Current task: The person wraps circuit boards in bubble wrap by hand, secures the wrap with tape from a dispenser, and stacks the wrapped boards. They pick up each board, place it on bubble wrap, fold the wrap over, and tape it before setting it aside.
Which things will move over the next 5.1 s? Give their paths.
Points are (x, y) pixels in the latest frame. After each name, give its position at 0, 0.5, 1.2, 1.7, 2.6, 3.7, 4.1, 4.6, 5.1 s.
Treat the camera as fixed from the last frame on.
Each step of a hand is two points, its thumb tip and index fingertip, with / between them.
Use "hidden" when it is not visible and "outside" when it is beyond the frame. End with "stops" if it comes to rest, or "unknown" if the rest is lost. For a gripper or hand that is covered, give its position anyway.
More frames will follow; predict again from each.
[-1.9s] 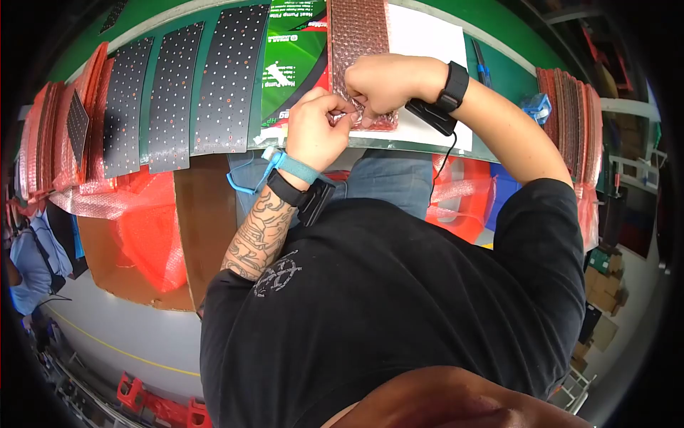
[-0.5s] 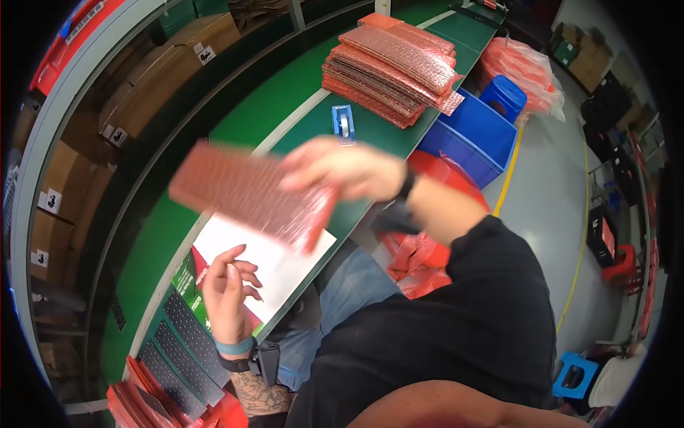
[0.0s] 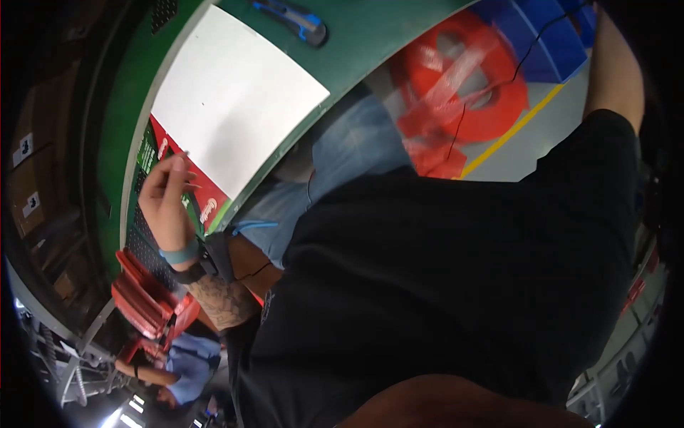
pink bubble wrap strip: (454, 80) (454, 80) (454, 80) (468, 32) (539, 143) (516, 8) (379, 238) (384, 193) (228, 395)
left hand: (182, 161)/(186, 153) (247, 177)/(247, 180) (344, 136)/(344, 126) (351, 130)/(348, 120) (402, 117)/(396, 114) (196, 229)/(192, 227) (243, 176)/(238, 173) (328, 178)/(331, 151) (301, 190)/(306, 176)

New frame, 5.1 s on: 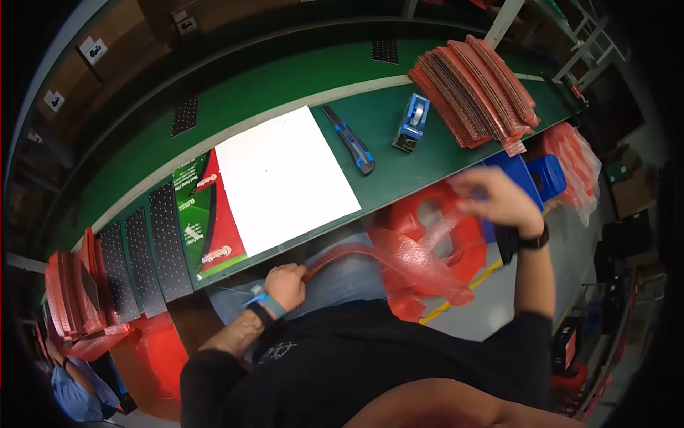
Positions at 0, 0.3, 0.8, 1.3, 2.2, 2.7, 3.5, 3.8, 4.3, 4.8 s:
pink bubble wrap strip: (379, 248) (309, 256) (212, 270) (233, 230) (215, 165) (221, 130) (334, 212) (326, 212) (314, 204) (315, 198)
black dotted circuit board: (384, 50) (366, 27) (415, 61) (337, 37) (256, 216) (254, 209) (255, 134) (239, 135) (236, 131) (229, 147)
left hand: (298, 281)/(306, 272) (236, 276)/(244, 262) (166, 250)/(160, 243) (161, 205)/(167, 201) (196, 179)/(205, 175) (200, 149)/(210, 136) (292, 203)/(296, 186) (286, 212)/(290, 199) (264, 195)/(280, 188) (244, 195)/(275, 174)
right hand: (463, 210)/(456, 186) (358, 28)/(363, 32) (410, 55)/(422, 55) (349, 30)/(343, 33) (327, 232)/(330, 226) (239, 168)/(229, 151) (198, 26)/(186, 23) (200, 43)/(186, 38) (201, 43)/(190, 24) (233, 166)/(232, 166)

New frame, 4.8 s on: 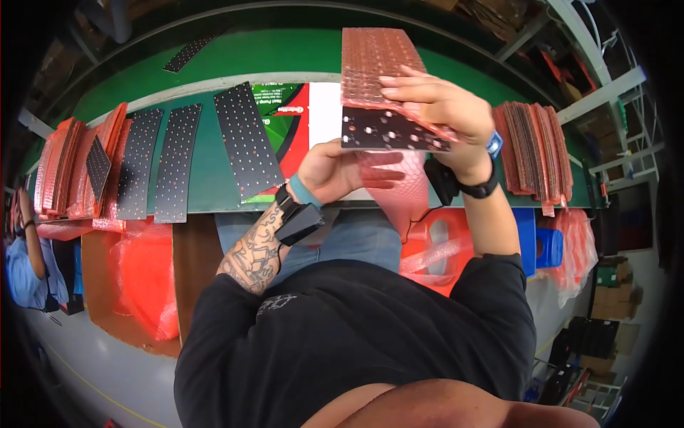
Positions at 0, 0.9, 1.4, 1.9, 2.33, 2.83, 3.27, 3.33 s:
pink bubble wrap strip: (393, 171) (352, 193) (351, 194) (351, 195) (347, 193) (356, 197) stops
black dotted circuit board: (385, 91) (350, 137) (349, 133) (352, 132) (343, 131) hidden hidden hidden
black dotted circuit board: (312, 35) (312, 35) (312, 35) (452, 68) (440, 48) (353, 121) (345, 128) (343, 127)
left hand: (358, 138)/(389, 135) (335, 174)/(347, 161) (346, 177)/(355, 160) (338, 182)/(343, 161) (336, 177)/(337, 159) (338, 173)/(343, 155) (334, 168)/(343, 154) (332, 165)/(343, 153)
right hand: (407, 112)/(412, 112) (375, 169)/(372, 151) (369, 149)/(362, 155) (451, 73)/(464, 78) (448, 49)/(448, 52) (373, 138)/(368, 140) (361, 152)/(372, 138) (360, 153)/(372, 136)

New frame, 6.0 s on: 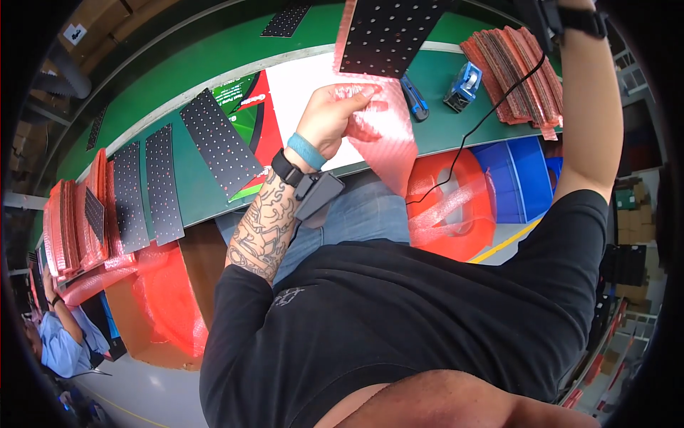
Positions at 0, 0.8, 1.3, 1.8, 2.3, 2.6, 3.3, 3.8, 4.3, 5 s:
pink bubble wrap strip: (383, 128) (362, 168) (354, 183) (345, 181) (344, 177) (331, 182) (329, 192) (331, 197) (332, 192) (325, 141)
black dotted circuit board: (390, 27) (335, 102) (326, 112) (320, 122) (309, 117) (295, 116) hidden hidden hidden hidden
black dotted circuit board: (285, 20) (285, 20) (285, 20) (316, 29) outside (299, 49) (287, 101) (286, 94) (295, 93) (262, 20)
left hand: (368, 90)/(376, 88) (335, 142)/(358, 134) (327, 162)/(345, 158) (336, 167)/(342, 168) (314, 158)/(320, 160) (305, 175)/(308, 167) (290, 169)/(304, 156) (292, 173)/(305, 159) (300, 174)/(306, 160) (292, 111)/(291, 102)

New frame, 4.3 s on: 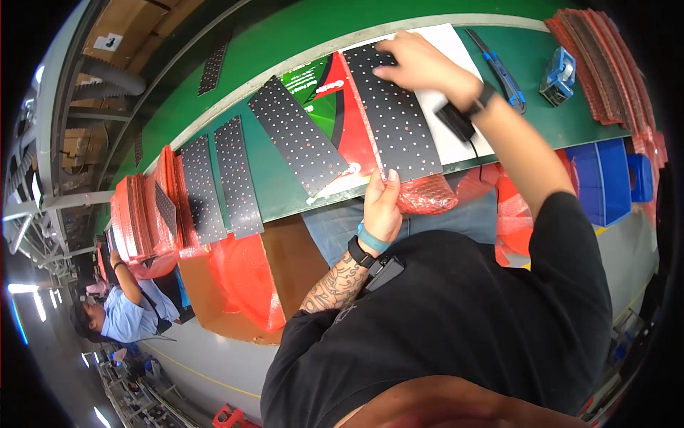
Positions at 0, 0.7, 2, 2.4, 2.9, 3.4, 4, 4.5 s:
pink bubble wrap strip: (425, 194) (426, 153) (455, 168) (445, 186) (438, 195) (436, 194) (440, 195) (450, 199)
black dotted circuit board: (394, 110) (408, 1) (403, 106) (404, 124) (418, 127) (420, 123) (414, 126) (409, 137)
left hand: (392, 172)/(398, 155) (383, 106)/(379, 93) (409, 125)/(432, 112) (391, 144)/(425, 133) (407, 159)/(424, 152) (412, 160)/(423, 153) (413, 162)/(422, 153) (422, 171)/(432, 164)
right hand: (382, 79)/(380, 52) outside (435, 131)/(425, 116) (429, 172)/(417, 125) (451, 156)/(446, 159) (448, 168)/(450, 143) (449, 189)/(447, 151) (463, 173)/(455, 172)

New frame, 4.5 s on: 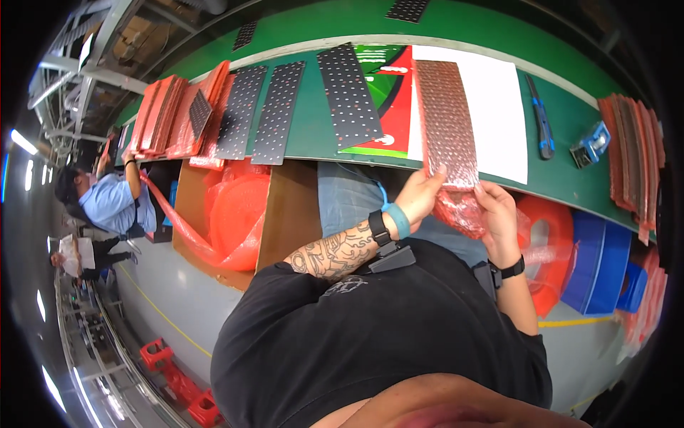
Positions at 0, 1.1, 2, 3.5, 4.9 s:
pink bubble wrap strip: (460, 203) (452, 203) (435, 205) (442, 200) (442, 198)
black dotted circuit board: (407, 10) (407, 10) (459, 18) (428, 112) (440, 108)
left hand: (445, 166)/(455, 167) (436, 165)/(452, 172) (416, 183)/(435, 190) (417, 169)/(438, 171) (423, 175)/(437, 177)
right hand: (479, 185)/(473, 182) (472, 180)/(475, 188) (466, 22)/(475, 26) (463, 139)/(470, 118) (442, 53)/(437, 44)

